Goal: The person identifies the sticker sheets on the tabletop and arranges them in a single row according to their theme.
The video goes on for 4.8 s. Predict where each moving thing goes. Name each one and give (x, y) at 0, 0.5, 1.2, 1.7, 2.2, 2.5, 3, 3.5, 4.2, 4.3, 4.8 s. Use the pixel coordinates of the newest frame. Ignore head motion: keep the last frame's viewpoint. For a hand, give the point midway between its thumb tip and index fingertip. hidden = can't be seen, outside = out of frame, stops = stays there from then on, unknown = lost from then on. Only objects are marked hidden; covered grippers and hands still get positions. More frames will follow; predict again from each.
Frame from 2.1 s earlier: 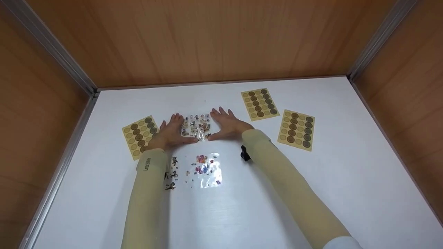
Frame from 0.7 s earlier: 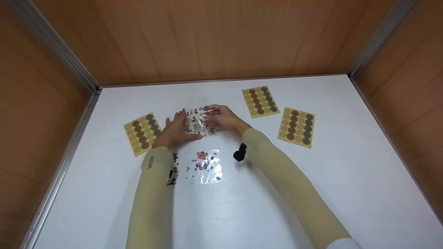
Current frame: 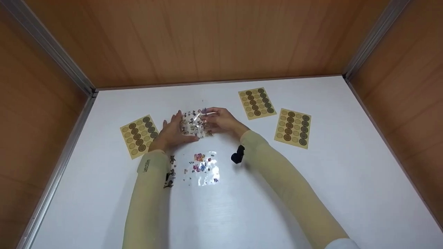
clear cartoon character sticker sheet: (196, 124) (196, 124) (201, 121) (214, 123) (237, 136) (244, 145) (243, 157) (243, 161) stops
left hand: (185, 124) (186, 125) (188, 120) (200, 123) (220, 130) (226, 141) (225, 150) (223, 153) stops
right hand: (201, 116) (203, 117) (210, 112) (225, 112) (249, 127) (256, 135) (258, 143) (258, 144) (253, 153) (252, 159) (250, 167)

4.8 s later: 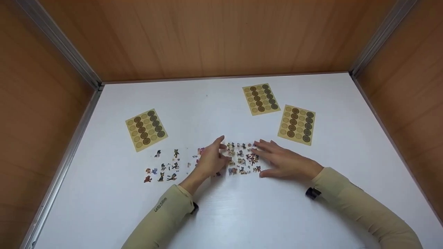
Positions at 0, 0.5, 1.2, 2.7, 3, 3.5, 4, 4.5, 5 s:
left hand: (224, 148) (228, 152) (229, 161) (229, 160) (236, 149) (275, 126) (287, 125) (287, 127) unknown

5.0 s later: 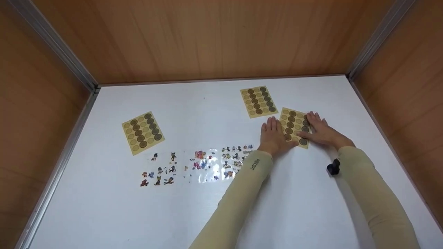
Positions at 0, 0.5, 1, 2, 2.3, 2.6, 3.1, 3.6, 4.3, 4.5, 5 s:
yellow sheet of round stickers: (294, 127) (295, 127) (295, 127) (294, 126) (294, 124) (292, 122) (284, 122) (281, 134) (282, 139) (282, 139) (281, 143)
right hand: (301, 123) (301, 122) (300, 122) (299, 115) (300, 111) (302, 110) (292, 118) (290, 128) (290, 134) (291, 135) (290, 138)

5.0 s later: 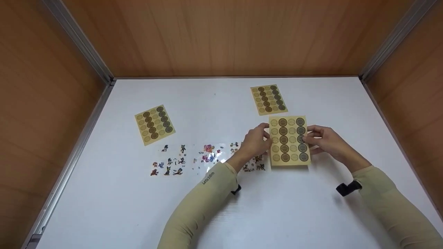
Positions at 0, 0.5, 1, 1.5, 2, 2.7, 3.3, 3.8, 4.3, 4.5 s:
yellow sheet of round stickers: (289, 140) (289, 144) (289, 148) (288, 151) (288, 152) stops
left hand: (268, 133) (265, 136) (265, 140) (268, 146) (271, 155) (269, 155) (271, 158) (271, 157) (250, 136) (222, 126)
right hand: (299, 136) (298, 140) (298, 142) (295, 146) (291, 153) (289, 152) (293, 157) (294, 156) (283, 141) (268, 137)

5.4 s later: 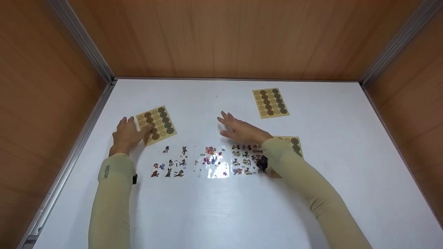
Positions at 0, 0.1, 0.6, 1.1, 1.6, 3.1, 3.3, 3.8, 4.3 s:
yellow sheet of round stickers: (156, 126) (156, 126) (156, 125) (157, 126) (169, 126) (185, 122) (186, 119) (193, 117) (197, 117)
left hand: (138, 121) (133, 123) (135, 123) (137, 122) (152, 119) (178, 112) (179, 112) (186, 110) (189, 110)
right hand: (216, 125) (209, 124) (180, 130) (179, 130) (181, 130) (191, 123) (190, 120) (197, 116) (204, 115)

